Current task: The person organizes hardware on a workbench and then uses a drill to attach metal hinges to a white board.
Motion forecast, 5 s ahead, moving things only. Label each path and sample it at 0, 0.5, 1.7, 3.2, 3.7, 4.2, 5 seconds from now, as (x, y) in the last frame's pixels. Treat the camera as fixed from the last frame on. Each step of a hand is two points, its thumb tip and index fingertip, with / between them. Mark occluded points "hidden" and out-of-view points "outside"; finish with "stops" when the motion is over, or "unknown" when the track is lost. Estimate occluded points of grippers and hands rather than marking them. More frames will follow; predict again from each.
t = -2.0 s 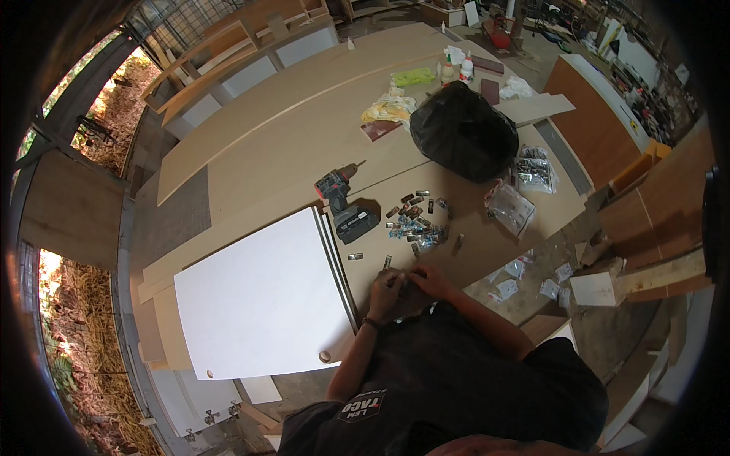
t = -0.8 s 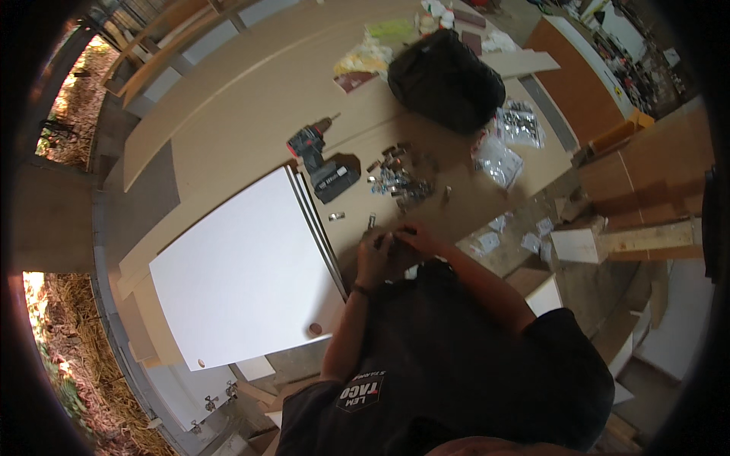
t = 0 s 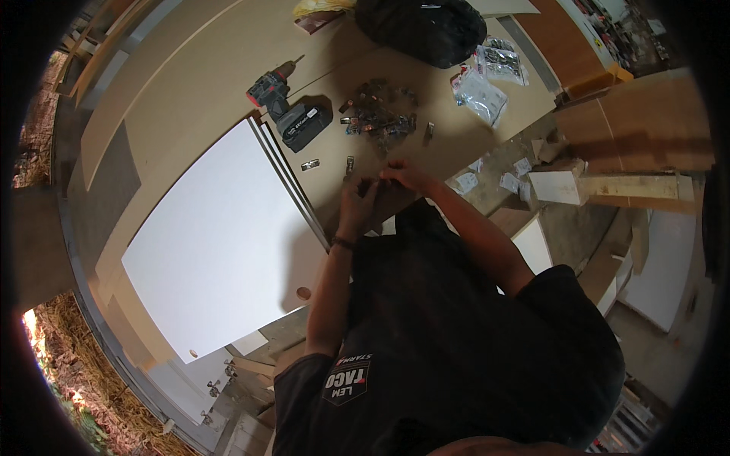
bunch of small metal plates and screw packets: (394, 125) (394, 125) (394, 125) (426, 111) stops
left hand: (377, 184)/(375, 182) (366, 183)/(367, 183) (375, 187)/(372, 180) (376, 164)/(368, 156) (381, 149)/(372, 138) (383, 152)/(381, 132) (391, 183)/(395, 160)
right hand: (380, 174)/(382, 179) (376, 182)/(376, 182) (385, 181)/(384, 178) (413, 137)/(410, 131) (412, 157)/(406, 147) (406, 168)/(396, 161) (451, 57)/(449, 52)

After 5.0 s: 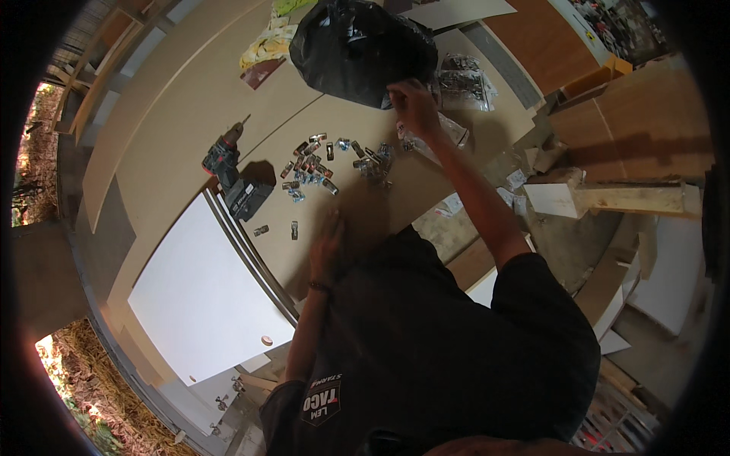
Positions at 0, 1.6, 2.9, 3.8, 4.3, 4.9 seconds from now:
clear hinge packet with white label: hidden (366, 185) (333, 188) (343, 178) (381, 121) (401, 120)
left hand: (341, 239)/(343, 217) (353, 155)/(358, 154) (291, 188)/(297, 190) (305, 182)/(327, 156) (310, 185)/(325, 168) (299, 187)/(318, 172)
right hand: (393, 95)/(391, 88) (357, 138)/(362, 139) (367, 164)/(372, 166) (343, 173)/(345, 156) (380, 111)/(385, 110) (375, 149)/(378, 131)

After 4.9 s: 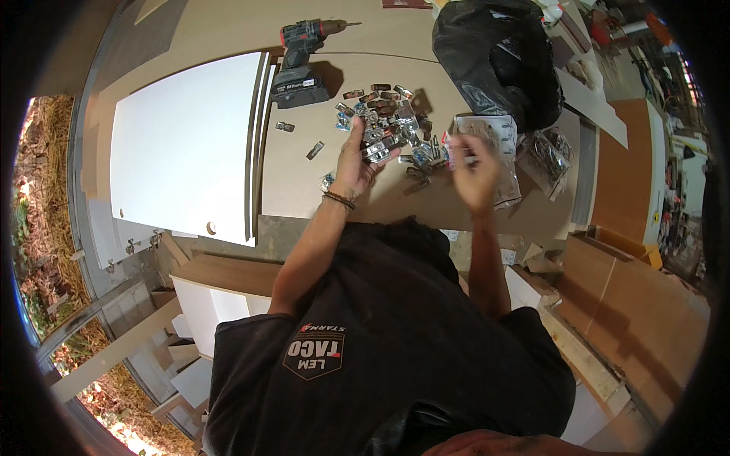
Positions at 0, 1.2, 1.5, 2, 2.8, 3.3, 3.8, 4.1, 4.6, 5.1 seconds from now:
metal cabinet hinge: (386, 139) (385, 122) (374, 126) (383, 132) (290, 182) (191, 273) (161, 249) (138, 227) (132, 217) (133, 215)
metal cabinet hinge: hidden (407, 116) (427, 137) (421, 137) (327, 204) (230, 237) (225, 234) (239, 235) (243, 236) (252, 230)
left hand: (356, 118)/(381, 120) (366, 112)/(387, 115) (359, 116)/(372, 123) (380, 142)/(379, 138) (273, 189)/(300, 178) (178, 278)/(187, 269) (151, 254)/(153, 243) (135, 233)/(129, 226) (131, 224)/(123, 213) (126, 228)/(122, 209)
right hand: (449, 145)/(461, 134) (396, 145)/(401, 143) (407, 143)/(416, 150) (401, 137)/(409, 132) (299, 203)/(323, 194) (225, 244)/(232, 224) (215, 239)/(224, 222) (226, 239)/(235, 222) (228, 241)/(239, 222) (239, 236)/(244, 218)

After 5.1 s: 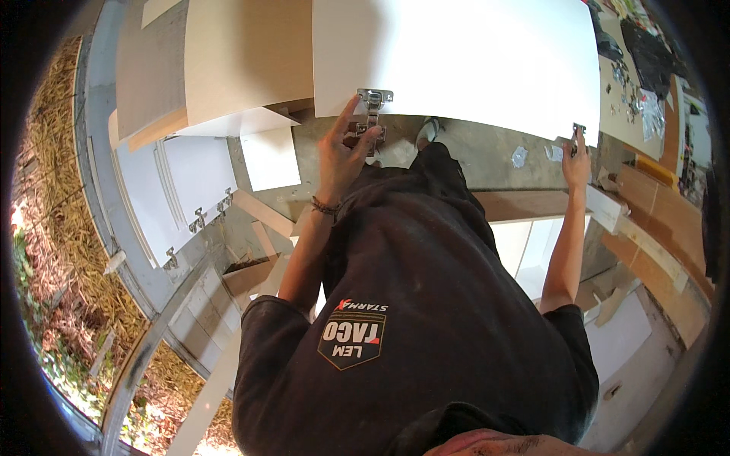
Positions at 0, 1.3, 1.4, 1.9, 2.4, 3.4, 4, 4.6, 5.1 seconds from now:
left hand: (380, 132)/(357, 96) (353, 100)/(358, 92) (353, 100)/(358, 91) (325, 88)/(325, 80) (362, 97)/(363, 88) (354, 83)/(358, 73) (570, 126)/(572, 120) stops
right hand: (566, 143)/(579, 128) (368, 141)/(368, 133) (368, 140)/(368, 133) (410, 135)/(405, 131) (370, 153)/(372, 131) (457, 150)/(456, 142) (567, 153)/(564, 149) (564, 159)/(559, 152) (574, 164)/(564, 161)

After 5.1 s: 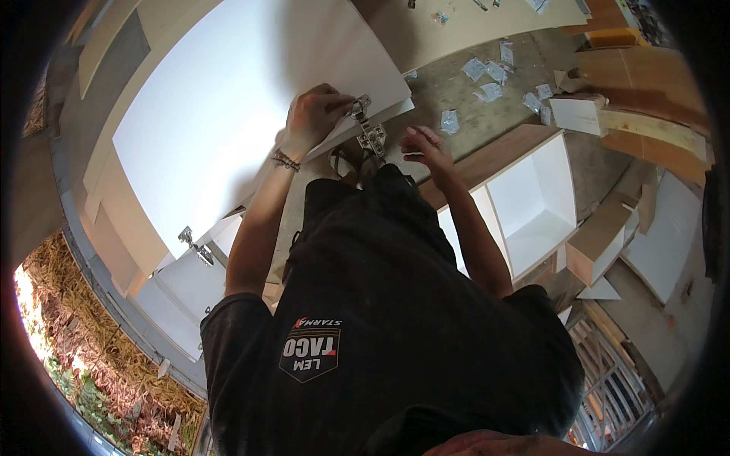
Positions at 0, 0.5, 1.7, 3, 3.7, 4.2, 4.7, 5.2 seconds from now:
gray and red cordless drill: outside outside outside outside (444, 47) (422, 60) (420, 63) (394, 72)
left hand: (347, 108)/(350, 100) (351, 88)/(352, 80) (439, 19)/(445, 24) (413, 78)/(409, 72) (373, 94)/(385, 80) (374, 98)/(376, 83) (375, 96)/(375, 82) (394, 114)/(390, 109)
right hand: (410, 131)/(404, 132) (459, 75)/(455, 72) (450, 19)/(447, 17) outside (466, 61)/(424, 41) (442, 71)/(396, 54) (443, 71)/(395, 53) (419, 77)/(371, 66)

